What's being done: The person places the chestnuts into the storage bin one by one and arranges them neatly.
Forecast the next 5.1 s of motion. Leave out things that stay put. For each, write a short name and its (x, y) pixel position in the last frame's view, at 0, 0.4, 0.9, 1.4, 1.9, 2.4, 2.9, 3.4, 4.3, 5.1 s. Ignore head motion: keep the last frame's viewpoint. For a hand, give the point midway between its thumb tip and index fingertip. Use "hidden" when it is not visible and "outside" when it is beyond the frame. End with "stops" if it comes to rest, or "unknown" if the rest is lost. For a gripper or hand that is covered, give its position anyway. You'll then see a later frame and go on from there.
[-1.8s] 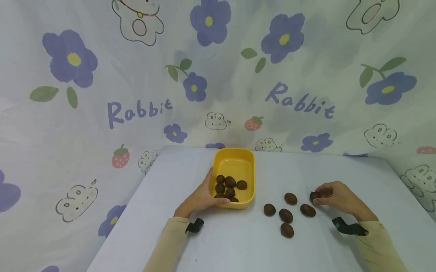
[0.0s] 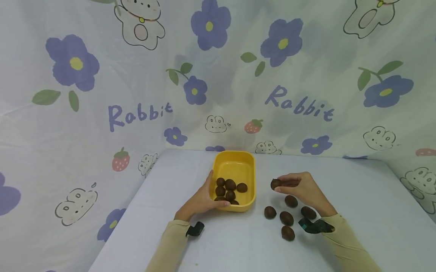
brown chestnut: (276, 184) (263, 183) (251, 185) (245, 187) (242, 190) stops
right hand: (270, 185) (257, 184) (243, 186) (238, 190) (235, 192) (233, 195) (233, 194) (233, 195) (282, 173) (289, 193)

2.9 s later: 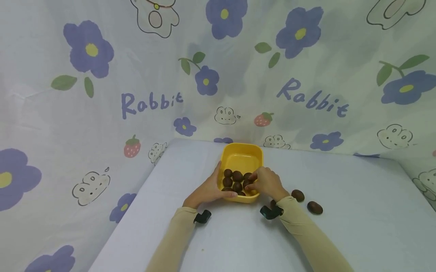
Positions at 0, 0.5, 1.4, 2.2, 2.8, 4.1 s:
brown chestnut: (298, 196) (298, 196) (298, 196) (298, 196) (298, 194) (291, 186)
right hand: (240, 186) (241, 187) (291, 168) (297, 188) (292, 195) (286, 187)

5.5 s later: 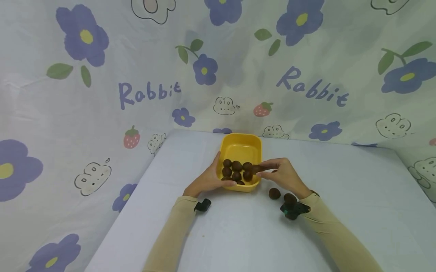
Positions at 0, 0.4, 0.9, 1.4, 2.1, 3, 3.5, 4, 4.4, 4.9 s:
brown chestnut: (256, 170) (253, 173) (251, 176) (249, 177) (248, 180) stops
right hand: (250, 171) (244, 174) (241, 181) (239, 183) (239, 184) (279, 162) (312, 171) (311, 188) (308, 197) (307, 198)

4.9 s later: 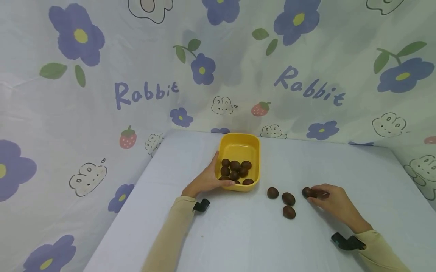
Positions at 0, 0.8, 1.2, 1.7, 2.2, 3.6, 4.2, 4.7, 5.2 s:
brown chestnut: (309, 193) (300, 175) (285, 162) (267, 149) (248, 142) (229, 152) (228, 155) stops
right hand: (305, 197) (296, 179) (281, 166) (262, 151) (243, 145) (222, 155) (221, 159) (222, 159) (229, 147)

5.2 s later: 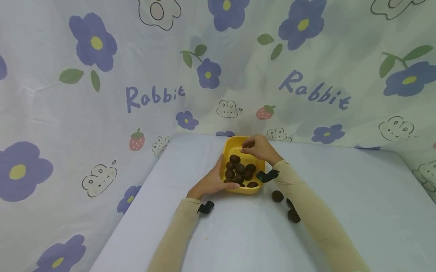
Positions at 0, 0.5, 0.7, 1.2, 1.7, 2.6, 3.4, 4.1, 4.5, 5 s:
brown chestnut: (277, 196) (277, 196) (277, 196) (277, 196) (277, 196) (278, 195) (279, 189) (277, 179) (274, 163) (263, 150)
right hand: (235, 149) (258, 158) (265, 166) (274, 177) (273, 187) (270, 198) (272, 192) (271, 181) (268, 164) (258, 150)

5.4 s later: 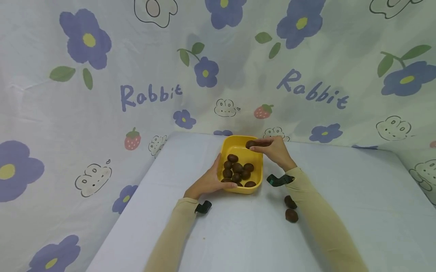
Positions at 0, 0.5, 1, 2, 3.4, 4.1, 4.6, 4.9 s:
brown chestnut: (251, 145) (243, 149) (243, 155) (242, 160) stops
right hand: (246, 146) (237, 149) (236, 158) (235, 165) (284, 164) (296, 189) (291, 198) (288, 201)

